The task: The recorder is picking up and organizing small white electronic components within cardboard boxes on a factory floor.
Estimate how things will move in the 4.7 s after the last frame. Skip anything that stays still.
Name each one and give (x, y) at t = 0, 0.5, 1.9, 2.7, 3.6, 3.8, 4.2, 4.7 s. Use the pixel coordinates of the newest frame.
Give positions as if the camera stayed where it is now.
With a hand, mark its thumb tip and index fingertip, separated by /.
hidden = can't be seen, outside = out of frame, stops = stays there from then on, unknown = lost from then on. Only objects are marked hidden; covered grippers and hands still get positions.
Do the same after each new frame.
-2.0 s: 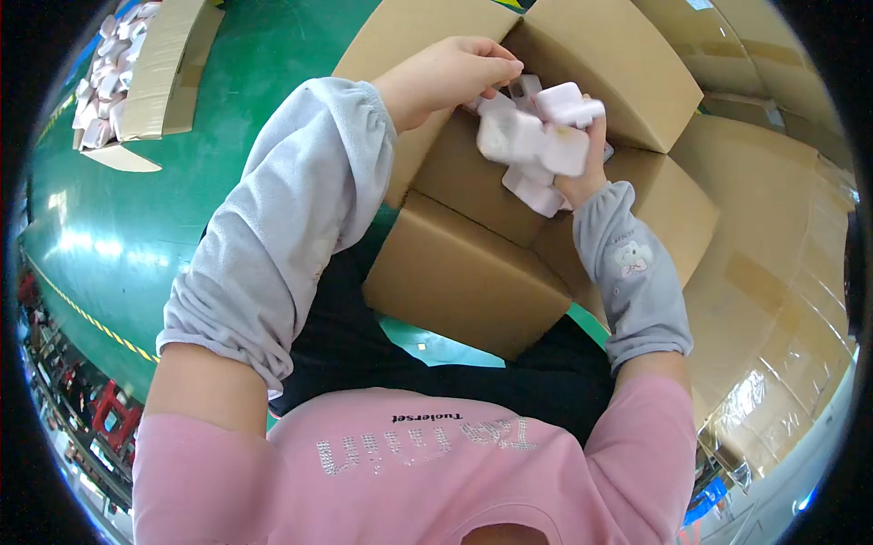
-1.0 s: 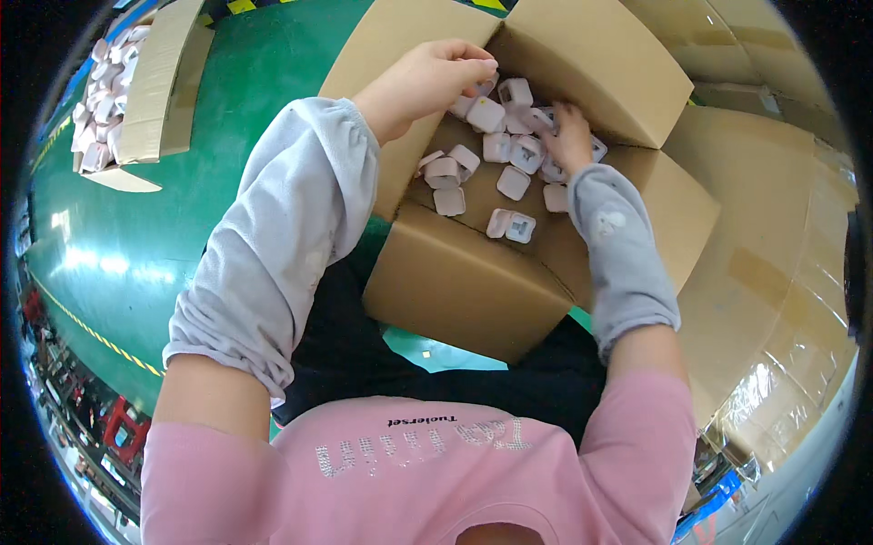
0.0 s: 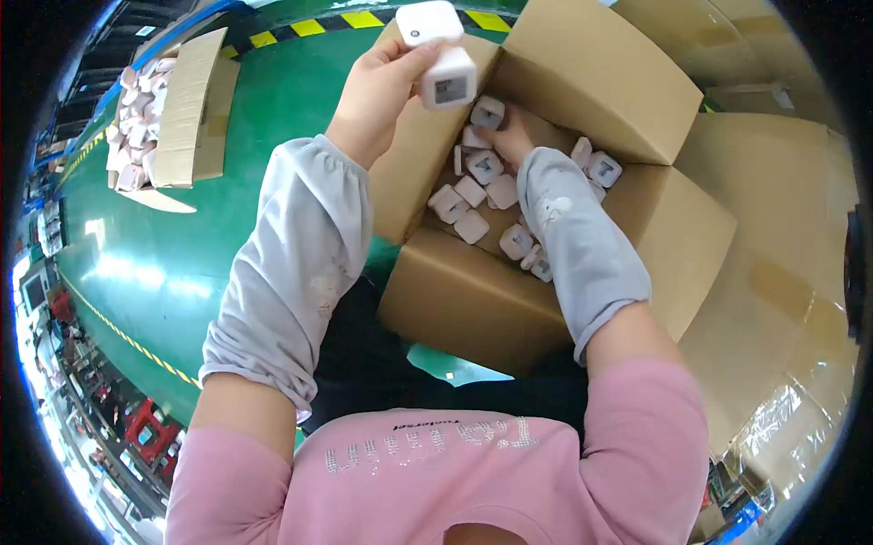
white hinged cases with labels: (441, 57) (444, 60) (437, 78) (429, 83) (445, 78) (433, 75) (428, 84) (458, 175)
bunch of white hinged cases: hidden hidden hidden hidden (544, 184) (608, 167) (570, 168) (550, 183)
left hand: (436, 48)/(440, 46) (437, 44)/(442, 42) (418, 37)/(442, 46) (412, 40)/(436, 47) (430, 43)/(451, 49) (416, 38)/(440, 45) (418, 40)/(440, 55) (510, 134)/(500, 129)
right hand: (477, 125)/(502, 103) (502, 241)/(495, 232) (611, 129)/(571, 149) (560, 202)/(565, 144) (563, 187)/(556, 159) (617, 144)/(590, 143) (604, 138)/(560, 139) (575, 136)/(529, 145)

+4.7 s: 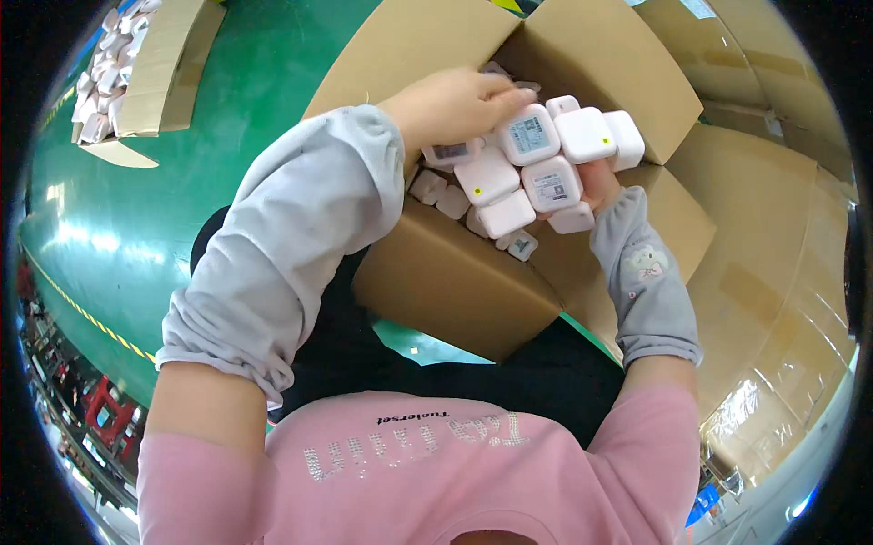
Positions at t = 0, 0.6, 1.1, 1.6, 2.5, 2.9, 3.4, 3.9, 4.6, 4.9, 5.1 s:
white hinged cases with labels: (457, 143) (482, 115) (543, 95) (488, 65) (479, 61) (510, 79) (484, 41) (528, 113) (485, 78) (473, 69) (470, 60)
bunch of white hinged cases: (548, 163) (576, 175) hidden hidden hidden hidden hidden hidden hidden hidden hidden
white hinged case: (487, 206) (487, 206) (487, 206) (484, 207) (565, 170) (574, 62) (572, 40) (582, 43) hidden hidden hidden
white hinged case: (517, 243) (517, 243) (517, 243) (517, 243) (517, 243) (517, 243) (517, 243) (517, 243) (501, 233) (559, 182) (575, 181)
left hand: (522, 108)/(506, 102) (530, 108)/(505, 105) (516, 53)/(540, 71) (481, 22)/(490, 24) (489, 14)/(493, 9) (521, 30)/(532, 46) (524, 40)/(522, 36) (548, 68)/(531, 33) (477, 7)/outside outside outside
right hand: (581, 121)/(531, 123) (584, 125)/(562, 140) (583, 39)/outside (505, 237)/(468, 209) (609, 180)/(567, 113) (587, 49)/(593, 29) (550, 25)/(589, 19) (537, 42)/(594, 33) (497, 229)/(494, 218) (566, 134)/(564, 153) (595, 124)/(584, 145)

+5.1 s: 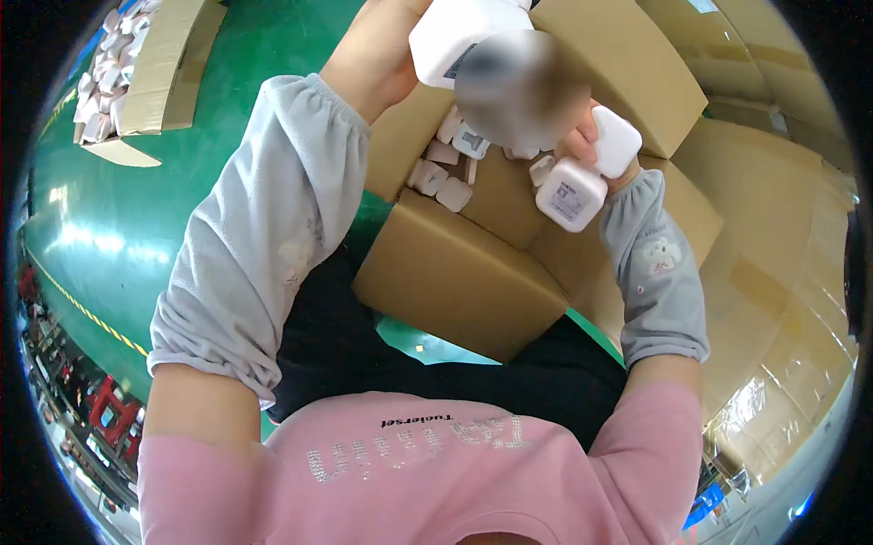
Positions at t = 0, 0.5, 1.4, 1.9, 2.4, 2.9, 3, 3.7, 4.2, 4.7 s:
white hinged cases with labels: (480, 48) (470, 38) (477, 34) (481, 32) (467, 33) (454, 33) (456, 32) (456, 21) (470, 29) (477, 31)
white hinged case: (588, 170) (556, 153) hidden hidden hidden hidden hidden hidden hidden hidden
bunch of white hinged cases: hidden hidden (539, 141) (563, 128) hidden hidden hidden hidden hidden hidden
bunch of white hinged cases: hidden hidden hidden hidden hidden hidden hidden (589, 131) (567, 129) hidden
white hinged case: (441, 187) (441, 187) (441, 187) (441, 187) (441, 187) (441, 187) (441, 187) (441, 187) (441, 187) (457, 193)
right hand: (604, 116)/(594, 137) (589, 116)/(572, 130) (519, 121)/(512, 104) (582, 152)/(527, 88) (589, 156)/(589, 114) (469, 122)/(482, 72) (469, 121)/(477, 75) (572, 93)/(565, 118) (568, 115)/(566, 106) (467, 198)/(465, 175)

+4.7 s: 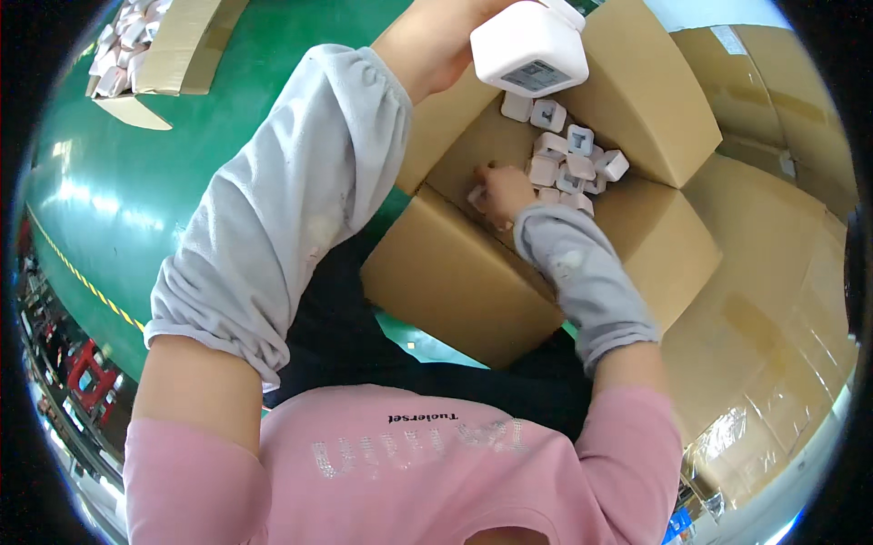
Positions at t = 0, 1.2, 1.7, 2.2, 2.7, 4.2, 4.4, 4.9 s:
white hinged cases with labels: (529, 45) (529, 44) (550, 133) outside outside outside outside outside
open cardboard box: (524, 174) (524, 174) (542, 163) (604, 206) (604, 206) hidden hidden hidden
left hand: outside outside (556, 146)/(556, 87) outside outside outside stops
right hand: (479, 203)/(479, 180) (537, 253)/(551, 189) (531, 278)/(522, 248) outside outside outside outside outside

